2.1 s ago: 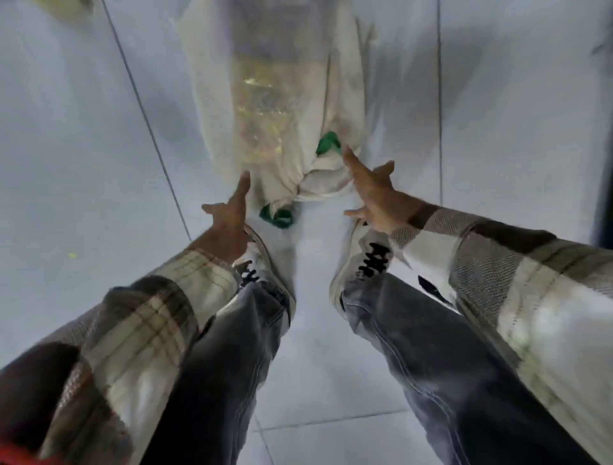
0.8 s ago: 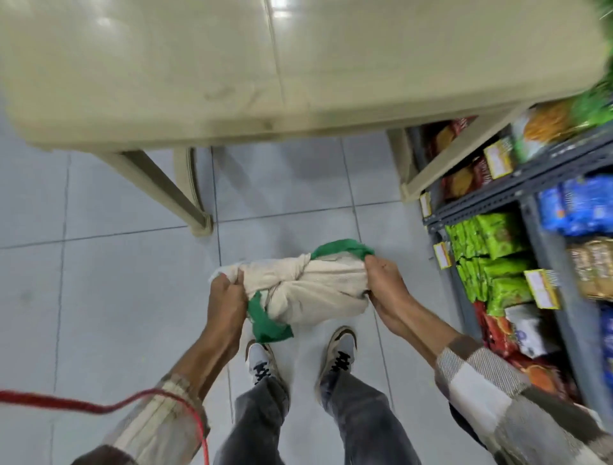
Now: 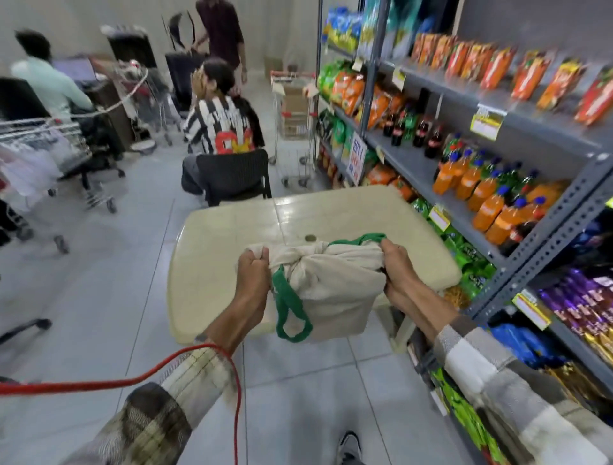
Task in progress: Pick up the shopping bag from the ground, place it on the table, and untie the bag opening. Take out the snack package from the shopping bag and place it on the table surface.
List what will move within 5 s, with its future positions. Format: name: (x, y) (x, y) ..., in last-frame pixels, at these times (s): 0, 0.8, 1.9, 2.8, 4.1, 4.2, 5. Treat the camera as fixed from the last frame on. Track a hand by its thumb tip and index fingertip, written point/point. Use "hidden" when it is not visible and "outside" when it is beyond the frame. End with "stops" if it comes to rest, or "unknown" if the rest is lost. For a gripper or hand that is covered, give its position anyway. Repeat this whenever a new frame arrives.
cream cloth bag with green handles: (321, 286) (306, 199) (303, 237) (305, 234) (305, 242) (305, 239) (300, 230)
left hand: (267, 253)/(277, 260) (271, 176)/(280, 183) (286, 261)/(276, 264) (284, 248)/(281, 248) (264, 237)/(266, 246) (270, 233)/(271, 243) (261, 235)/(265, 235)
right hand: (376, 246)/(362, 247) (337, 170)/(332, 171) (339, 241)/(338, 235) (343, 273)/(342, 274) (335, 278)/(330, 282) (320, 269)/(314, 272) (308, 253)/(313, 238)

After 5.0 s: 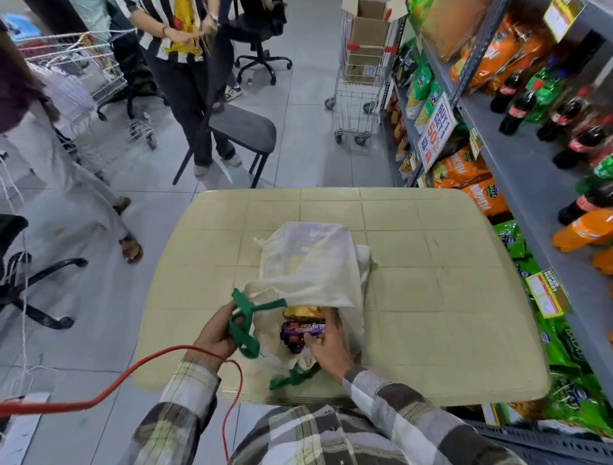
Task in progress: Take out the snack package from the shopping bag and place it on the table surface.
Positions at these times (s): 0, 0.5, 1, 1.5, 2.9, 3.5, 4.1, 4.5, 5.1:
slim dark purple Hide & Seek pack: (302, 331) (302, 331) (302, 331) (302, 331) (318, 332) (389, 300) (447, 351) (453, 348) (453, 349)
left hand: (243, 296)/(249, 296) (300, 335)/(310, 324) (303, 332)/(283, 283) (296, 357)/(283, 293) (296, 347)/(278, 320) (360, 306)/(360, 286) (423, 339)/(422, 329) (395, 321)/(391, 314) (303, 347)/(298, 335)
right hand: (308, 333)/(324, 302) (340, 336)/(338, 296) (373, 352)/(363, 296) (371, 358)/(366, 305) (341, 353)/(352, 323) (415, 327)/(418, 301) (477, 373)/(477, 356) (417, 344)/(415, 323) (344, 342)/(348, 339)

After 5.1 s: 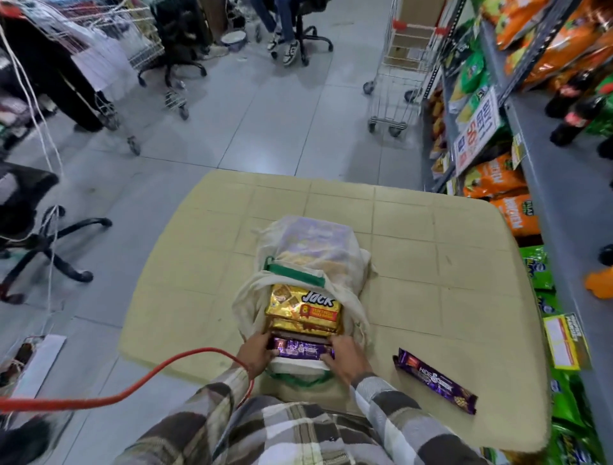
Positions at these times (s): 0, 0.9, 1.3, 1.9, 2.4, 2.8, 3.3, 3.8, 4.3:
cream cloth bag with green handles: (306, 283) (306, 283) (306, 283) (306, 283) (299, 284) (308, 264) (313, 261) (313, 260) (307, 253)
slim purple Hide & Seek pack: (300, 349) (249, 310) (194, 302) (183, 318) (191, 315) stops
gold Krack Jack pack: (305, 306) (305, 306) (305, 306) (305, 306) (305, 306) (305, 306) (305, 306) (305, 306) (308, 289)
left hand: (279, 349)/(277, 335) (212, 309)/(218, 301) (154, 307)/(161, 303) (151, 323)/(148, 317) (256, 299)/(266, 296) (272, 253)/(276, 231) (291, 245)/(295, 235) (292, 241)/(295, 238) (280, 290)/(282, 294)
right hand: (321, 353)/(327, 349) (265, 299)/(266, 300) (210, 304)/(208, 291) (211, 310)/(201, 292) (311, 298)/(313, 293) (354, 284)/(354, 254) (337, 285)/(331, 270) (359, 276)/(351, 256) (333, 305)/(345, 293)

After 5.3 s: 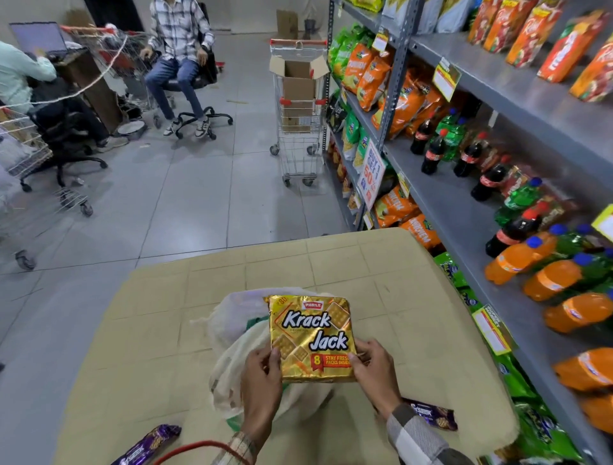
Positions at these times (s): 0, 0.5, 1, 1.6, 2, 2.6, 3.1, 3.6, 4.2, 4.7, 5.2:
gold Krack Jack pack: (312, 337) (320, 358) (322, 327) (402, 338) (398, 343) (404, 342) stops
gold Krack Jack pack: (276, 397) (276, 397) (276, 397) (276, 397) (276, 397) (285, 384) (282, 396) (279, 376) (275, 386) (260, 443) (171, 386)
left hand: (277, 346)/(283, 352) (286, 364)/(298, 380) (305, 328)/(301, 350) (384, 342)/(386, 353) (366, 349)/(367, 345) (256, 394)/(254, 370) (255, 405)/(243, 385) (245, 378)/(242, 369) (252, 408)/(239, 381) outside (129, 429)/(123, 418)
right hand: (352, 355)/(349, 341) (376, 354)/(371, 340) (387, 331)/(385, 309) (441, 358)/(440, 345) (432, 363)/(430, 342) (310, 380)/(307, 377) (307, 377)/(308, 379) (300, 358)/(301, 361) (289, 386)/(296, 379) outside/(287, 443) (193, 404)/(190, 381)

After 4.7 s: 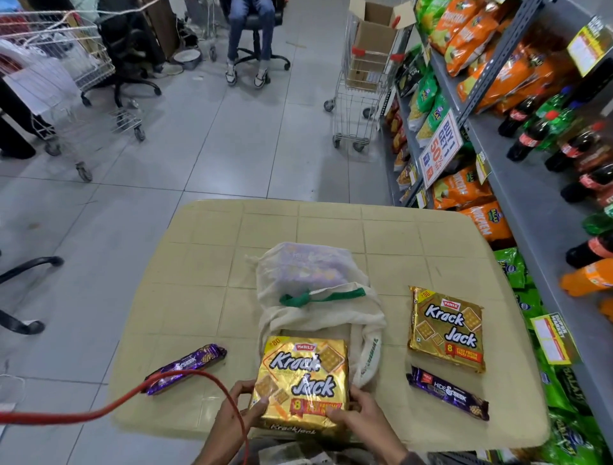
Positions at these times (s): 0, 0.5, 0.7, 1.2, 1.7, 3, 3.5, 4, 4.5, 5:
cream cloth bag with green handles: (318, 309) (318, 309) (318, 309) (318, 309) (318, 309) (311, 279) (311, 286) (312, 291) (317, 298) (317, 298)
gold Krack Jack pack: (302, 383) (229, 314) (206, 288) (200, 298) stops
left hand: (264, 403)/(260, 393) (194, 342)/(188, 332) (178, 313)/(171, 305) (177, 321)/(167, 313) (240, 324)/(245, 315) (286, 249)/(292, 236) (279, 252)/(279, 244) (281, 290)/(287, 274) (287, 262)/(283, 257) (294, 266)/(290, 260)
right hand: (325, 416)/(332, 390) (252, 336)/(249, 315) (228, 306)/(227, 289) (226, 311)/(226, 296) (290, 327)/(281, 323) (338, 243)/(343, 238) (351, 256)/(351, 252) (340, 296)/(352, 267) (336, 275)/(337, 269) (351, 268)/(347, 259)

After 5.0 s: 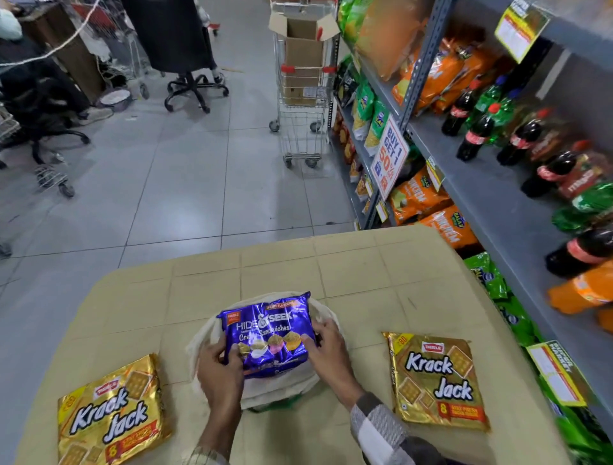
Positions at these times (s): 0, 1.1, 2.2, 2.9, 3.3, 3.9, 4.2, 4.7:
blue Hide & Seek creme sandwiches pack: (269, 333) (407, 291) (401, 297) stops
blue Hide & Seek creme sandwiches pack: (268, 357) (268, 357) (269, 347) (268, 349) (273, 356) (274, 362) (260, 346) (176, 297)
left hand: (232, 347)/(227, 338) (384, 306)/(376, 292) (246, 361)/(241, 361) (231, 365)/(233, 361) (233, 383)/(237, 372) (229, 392)/(232, 377) (222, 382)/(219, 358) (124, 325)/(127, 305)
right hand: (305, 336)/(299, 323) (442, 312)/(440, 294) (292, 362)/(295, 353) (294, 345)/(300, 349) (298, 353)/(304, 357) (308, 372)/(304, 369) (296, 349)/(287, 353) (203, 301)/(204, 301)

